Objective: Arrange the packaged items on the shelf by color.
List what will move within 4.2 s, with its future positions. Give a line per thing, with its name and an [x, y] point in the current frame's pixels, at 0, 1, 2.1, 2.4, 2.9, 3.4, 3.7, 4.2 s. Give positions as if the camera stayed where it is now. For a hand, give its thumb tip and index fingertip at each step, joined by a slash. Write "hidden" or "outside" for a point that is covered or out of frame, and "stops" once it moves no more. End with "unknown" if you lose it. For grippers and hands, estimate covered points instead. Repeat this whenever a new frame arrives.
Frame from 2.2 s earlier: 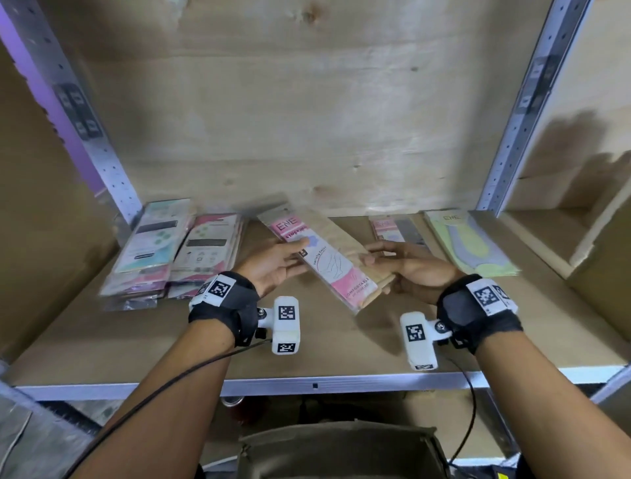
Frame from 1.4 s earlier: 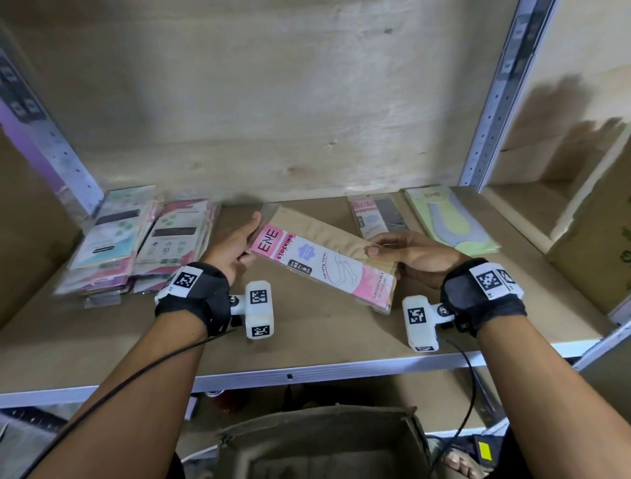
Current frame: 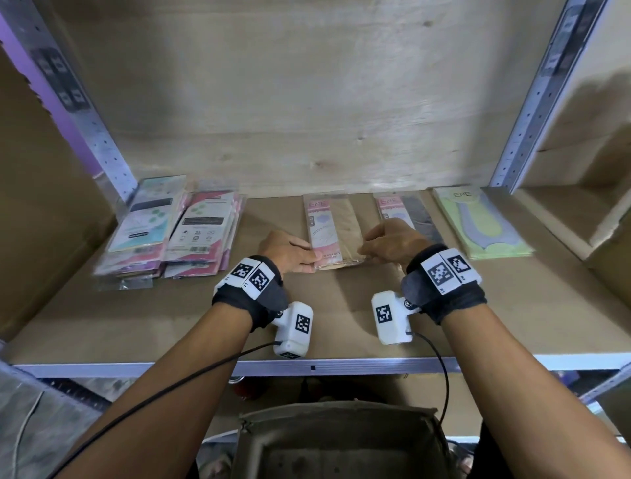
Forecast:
black stocking packet with pink label: [203, 226] [203, 226] [203, 226] [199, 227] [225, 240] [240, 214] [275, 214] [332, 236]
left hand: [322, 260]/[315, 253] [333, 261]/[323, 249] [171, 227]/[172, 228] [155, 240]/[157, 239] [202, 207]/[203, 222] [235, 217]/[240, 215] [260, 217]/[266, 210] [290, 202]/[291, 204]
right hand: [357, 252]/[362, 247] [369, 248]/[374, 256] [220, 241]/[230, 246] [199, 262]/[224, 247] [253, 239]/[253, 234] [283, 270]/[272, 234] [320, 229]/[332, 221] [377, 240]/[376, 239]

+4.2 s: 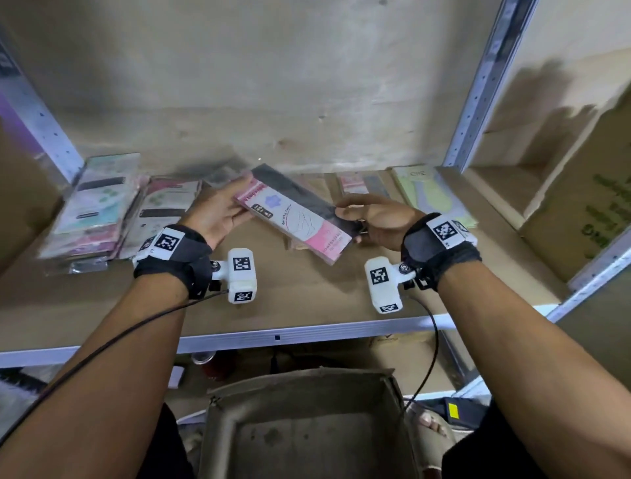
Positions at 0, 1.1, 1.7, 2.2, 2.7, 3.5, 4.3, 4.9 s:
black stocking packet with pink label: [294, 211] [337, 206] [369, 190] [374, 202] [375, 202] [368, 197] stops
left hand: [250, 178]/[252, 180] [240, 158]/[274, 184] [355, 217]/[353, 209] [363, 220]/[351, 210] [362, 226]/[353, 214] [297, 201]/[289, 204] [286, 203]/[275, 207] [127, 188]/[130, 201]
right hand: [337, 215]/[335, 213] [374, 207]/[373, 210] [388, 205]/[391, 201] [390, 212]/[402, 209] [392, 218]/[403, 210] [336, 210]/[336, 200] [317, 219]/[317, 208] [202, 228]/[199, 227]

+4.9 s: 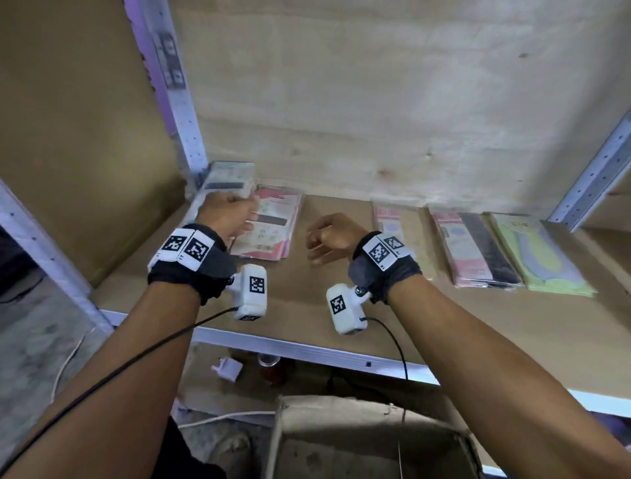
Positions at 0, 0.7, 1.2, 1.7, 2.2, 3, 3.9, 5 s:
black stocking packet with pink label: [269, 223] [279, 224] [314, 242] [338, 214] [377, 226] [382, 262] [410, 235] [469, 231]
left hand: [260, 195]/[259, 207] [236, 208]/[233, 220] [296, 207]/[290, 220] [322, 195]/[322, 200] [349, 203]/[354, 201] [333, 210]/[332, 217] [335, 184]/[359, 207] [456, 244]/[443, 233]
right hand: [311, 242]/[308, 240] [276, 252]/[300, 238] [333, 247]/[334, 241] [367, 250]/[365, 225] [417, 229]/[420, 218] [430, 262]/[421, 252] [460, 251]/[448, 240] [500, 250]/[505, 243]

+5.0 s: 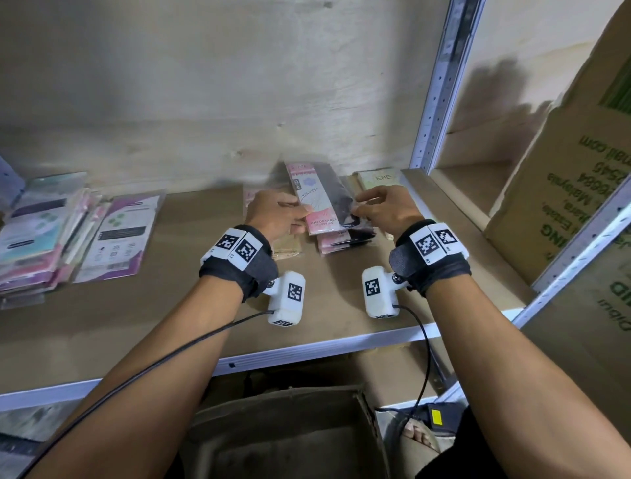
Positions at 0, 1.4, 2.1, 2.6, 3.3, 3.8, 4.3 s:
black stocking packet with pink label: [322, 197] [336, 207] stops
beige stocking packet with purple label: [120, 236] [120, 236] [120, 236] [120, 236] [118, 230] [119, 202] [199, 233]
left hand: [310, 213]/[301, 204] [322, 224]/[311, 215] [183, 216]/[185, 224] [45, 230]/[51, 234] [44, 228]/[48, 231] [105, 168]/[129, 186] [174, 204]/[183, 204]
right hand: [350, 209]/[356, 201] [365, 222]/[367, 217] [260, 232]/[256, 230] [136, 238]/[146, 233] [130, 238]/[134, 237] [173, 238]/[164, 222] [230, 228]/[237, 220]

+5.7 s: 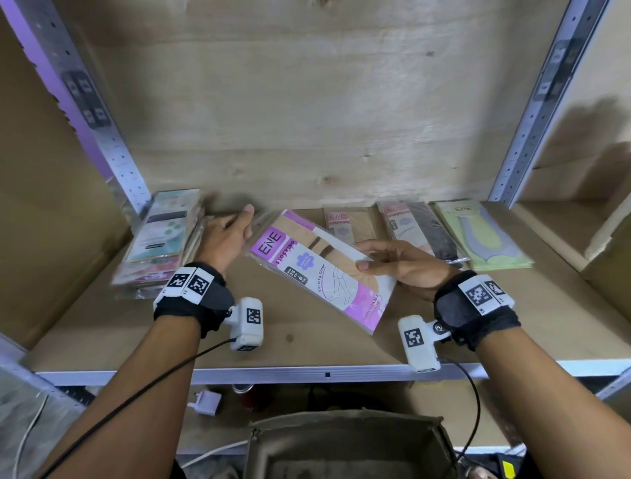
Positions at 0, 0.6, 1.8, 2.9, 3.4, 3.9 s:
beige stocking packet with purple label: [323, 270] [303, 268] [270, 248] [247, 243] stops
left hand: [250, 206]/[244, 236] [231, 210]/[237, 227] [262, 270]/[260, 265] [180, 220]/[192, 218] [143, 253]/[141, 259] [134, 264]/[149, 248]
right hand: [360, 268]/[347, 257] [342, 261]/[336, 254] [296, 265]/[316, 246] [258, 258]/[257, 251] [194, 244]/[193, 230] [202, 245]/[197, 233]

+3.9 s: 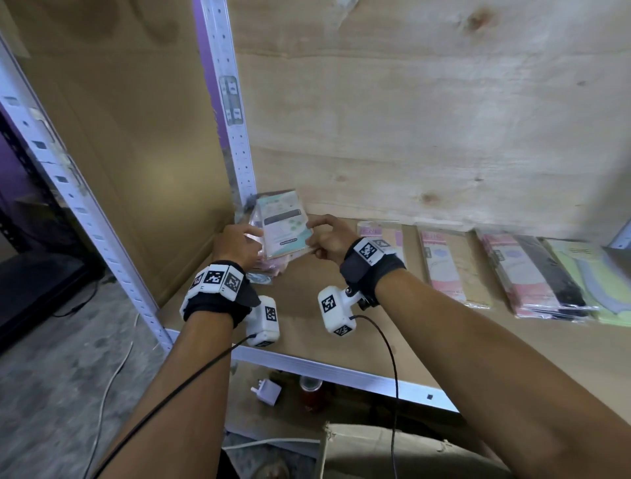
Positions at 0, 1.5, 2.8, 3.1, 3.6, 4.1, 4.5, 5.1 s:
fishnet stocking packet with light blue label: [284, 223] [403, 245] [403, 255] [403, 257] [383, 254] stops
beige stocking packet with pink label: hidden [270, 228] [270, 228] [270, 228] [270, 228] [275, 231] [296, 240] [327, 232]
left hand: [249, 249]/[262, 237] [377, 267]/[378, 239] [362, 279]/[354, 266] [364, 271]/[351, 261] [253, 231]/[254, 228] [250, 250]/[251, 259] [265, 241]/[260, 233] [311, 214]/[316, 220]
right hand: [310, 243]/[309, 230] [411, 270]/[418, 254] [401, 279]/[408, 277] [398, 277]/[404, 275] [324, 241]/[326, 240] [291, 255]/[295, 257] [322, 266]/[324, 267] [386, 273]/[381, 258]

